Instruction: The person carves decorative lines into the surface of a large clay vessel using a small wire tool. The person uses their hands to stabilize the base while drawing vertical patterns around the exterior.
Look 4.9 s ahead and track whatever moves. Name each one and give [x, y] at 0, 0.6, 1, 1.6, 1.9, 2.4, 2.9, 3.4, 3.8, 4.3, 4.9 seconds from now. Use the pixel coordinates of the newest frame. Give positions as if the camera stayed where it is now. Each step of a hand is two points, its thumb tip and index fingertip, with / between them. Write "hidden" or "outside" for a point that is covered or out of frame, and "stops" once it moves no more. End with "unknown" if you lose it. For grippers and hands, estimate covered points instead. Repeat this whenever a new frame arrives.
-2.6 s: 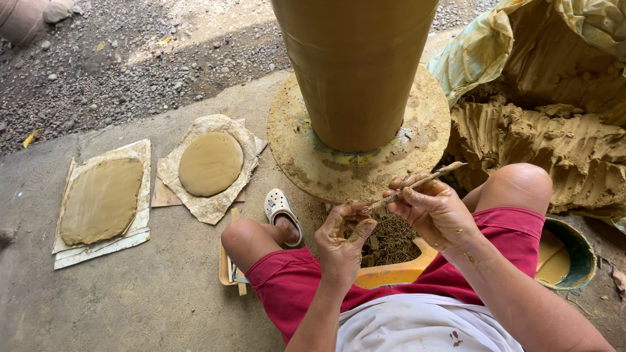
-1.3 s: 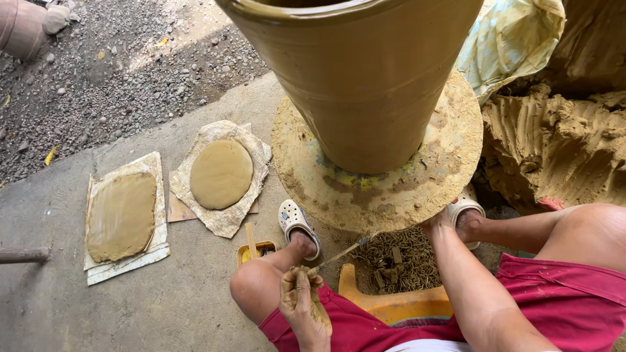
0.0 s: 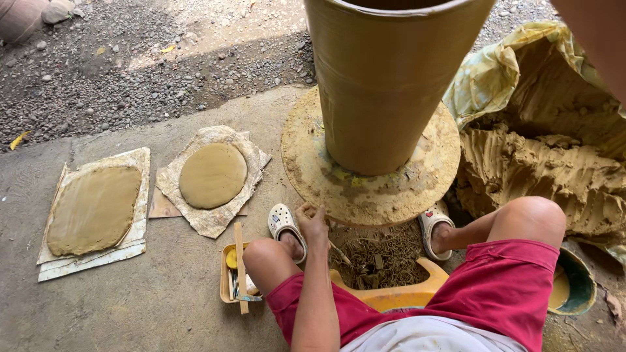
tall clay vessel: [386, 73] [399, 76] [400, 80] [399, 79] [406, 80] [403, 80] [381, 78] [381, 79] [379, 76] [381, 70] [388, 67]
thin wire carving tool: [335, 249] [334, 258] [333, 260] [334, 262] [337, 265] [343, 268] [359, 277] [369, 283] [358, 280] [347, 273] [346, 274]
left hand: [324, 204]/[299, 209] [337, 217]/[307, 214] [334, 221]/[308, 214] [342, 221]/[308, 217] [351, 225]/[315, 219] [360, 226]/[336, 222] [377, 239]/[356, 235] [398, 252]/[375, 235] [362, 233]/[329, 232] [355, 221]/[329, 211] [345, 220]/[317, 223]
right hand: [368, 152]/[366, 149] [264, 215]/[262, 205] [243, 237]/[242, 222] [236, 244]/[235, 221] [209, 251]/[208, 220] [304, 203]/[300, 169] [535, 6]/outside [478, 38]/[493, 6] [453, 50]/[494, 15] [426, 70]/[478, 22] [377, 77]/[419, 19]

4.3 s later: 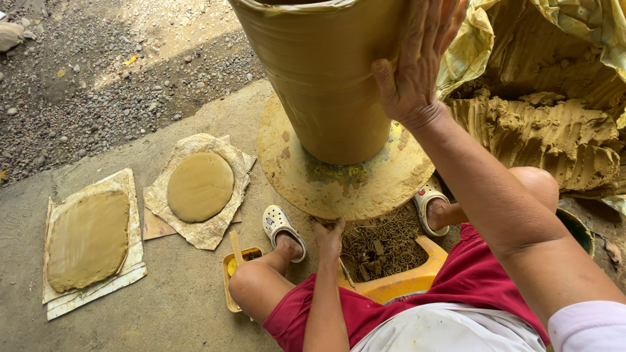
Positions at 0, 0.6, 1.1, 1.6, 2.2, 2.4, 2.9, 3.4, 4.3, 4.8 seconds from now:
tall clay vessel: [331, 66] [331, 67] [330, 72] [323, 73] [336, 82] stops
thin wire carving tool: [343, 271] [342, 272] [337, 269] [353, 278] [350, 277] [325, 256] [404, 209] [435, 214] [384, 243] [389, 218]
left hand: [344, 218]/[317, 210] [333, 219]/[307, 224] [328, 217]/[307, 218] [347, 222]/[324, 225] [337, 227]/[337, 218] [299, 224]/[300, 213] [338, 225]/[337, 217] [360, 243]/[363, 235] [369, 240]/[364, 237] [345, 221]/[335, 217]
right hand: [377, 60]/outside [321, 81]/[351, 9] [427, 34]/[453, 1] unknown

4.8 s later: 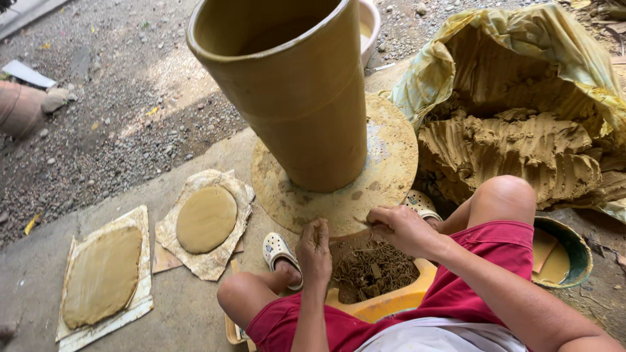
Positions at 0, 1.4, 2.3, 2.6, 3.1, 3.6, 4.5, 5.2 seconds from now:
tall clay vessel: [298, 93] [293, 115] [285, 133] stops
round pottery turntable: [335, 166] [325, 164] [321, 168] [318, 157] stops
thin wire carving tool: [367, 223] hidden [336, 177] [331, 157] [328, 148] [323, 135] [324, 127] [338, 152]
left hand: [330, 229]/[323, 226] [333, 239]/[297, 221] [322, 223]/[297, 213] [318, 226]/[285, 208] [321, 229]/[291, 213] [328, 227]/[293, 211] stops
right hand: [373, 231]/[372, 223] [397, 185]/[382, 187] [342, 179]/[338, 164] [332, 160]/[330, 147] [331, 154]/[325, 134] [326, 145]/[319, 130] [333, 142]/[324, 126] [344, 161]/[337, 143]

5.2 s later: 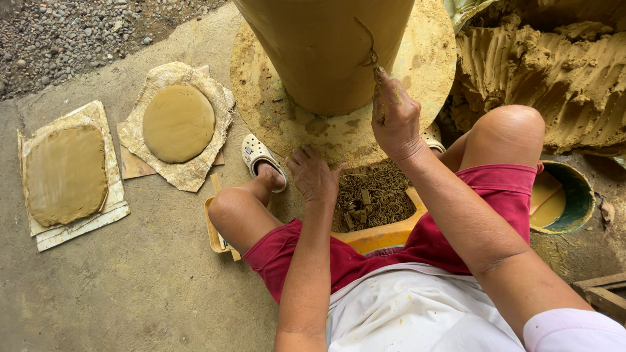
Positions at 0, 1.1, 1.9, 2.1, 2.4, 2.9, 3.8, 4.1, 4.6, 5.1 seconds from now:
tall clay vessel: [325, 45] [325, 45] [325, 45] [325, 45] [325, 45] [325, 45] [341, 41] [360, 50] stops
thin wire carving tool: [378, 80] [377, 87] [375, 107] [376, 109] [378, 108] [361, 147] [398, 37] [396, 35] stops
left hand: [342, 168]/[302, 146] [345, 170]/[303, 148] [348, 166]/[303, 148] [347, 166]/[303, 148] [346, 167]/[302, 147] [350, 158]/[343, 138] [337, 168]/[303, 146] [335, 168]/[303, 146] [331, 168]/[299, 147] [329, 168]/[297, 146]
right hand: [380, 94]/[380, 68] [377, 96]/[381, 74] [377, 121]/[375, 98] [381, 126]/[376, 101] [387, 127]/[379, 105] [376, 153]/[363, 146] [403, 55]/[403, 37] [401, 53]/[401, 33] [402, 56]/[401, 33] [399, 59]/[400, 31]

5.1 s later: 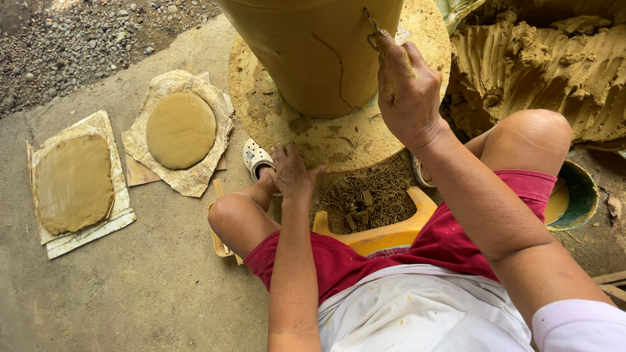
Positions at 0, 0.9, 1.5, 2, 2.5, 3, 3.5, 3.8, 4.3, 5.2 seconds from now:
tall clay vessel: [318, 47] [318, 47] [318, 47] [318, 47] [318, 47] [318, 47] [318, 47] [318, 47] [308, 69] [312, 57]
thin wire carving tool: [377, 32] [384, 68] [381, 85] [378, 91] [381, 97] [380, 103] [380, 107] [352, 163] [358, 157] [368, 75]
left hand: [325, 169]/[293, 147] [323, 167]/[290, 143] [322, 168]/[290, 143] [321, 166]/[290, 144] [318, 166]/[288, 143] [312, 166]/[281, 141] [303, 163]/[273, 137] [333, 164]/[326, 148] [322, 160]/[302, 144] [327, 180]/[283, 148]
right hand: [384, 58]/[381, 30] [386, 80]/[385, 60] [382, 93]/[380, 74] [381, 102]/[379, 84] [384, 109]/[380, 94] [389, 115]/[382, 104] [392, 121]/[378, 105] [359, 169]/[350, 163] [367, 165]/[352, 154] [374, 92]/[371, 81]

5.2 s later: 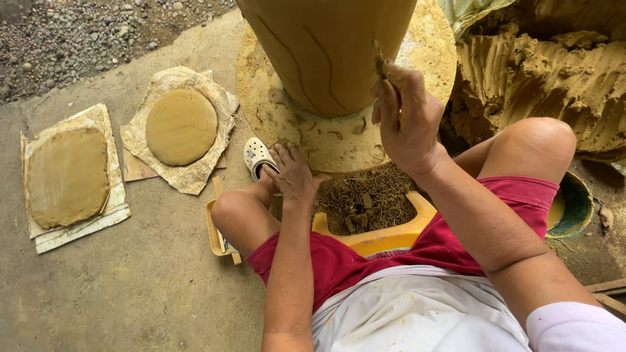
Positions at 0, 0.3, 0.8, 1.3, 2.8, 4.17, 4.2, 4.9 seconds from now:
thin wire carving tool: [381, 66] [402, 37] [391, 31] [397, 28] [392, 77] [375, 114] [377, 116] [403, 73]
left hand: [329, 176]/[287, 142] [329, 171]/[286, 143] [327, 170]/[285, 141] [326, 171]/[285, 142] [323, 170]/[286, 140] [318, 167]/[281, 138] [318, 167]/[281, 138] [327, 161]/[295, 142]
right hand: [386, 83]/[384, 72] [404, 58]/[403, 46] [396, 45]/[394, 37] [399, 43]/[398, 34] [393, 87]/[394, 74] [384, 128]/[376, 117] [386, 128]/[376, 118] [401, 84]/[391, 81]

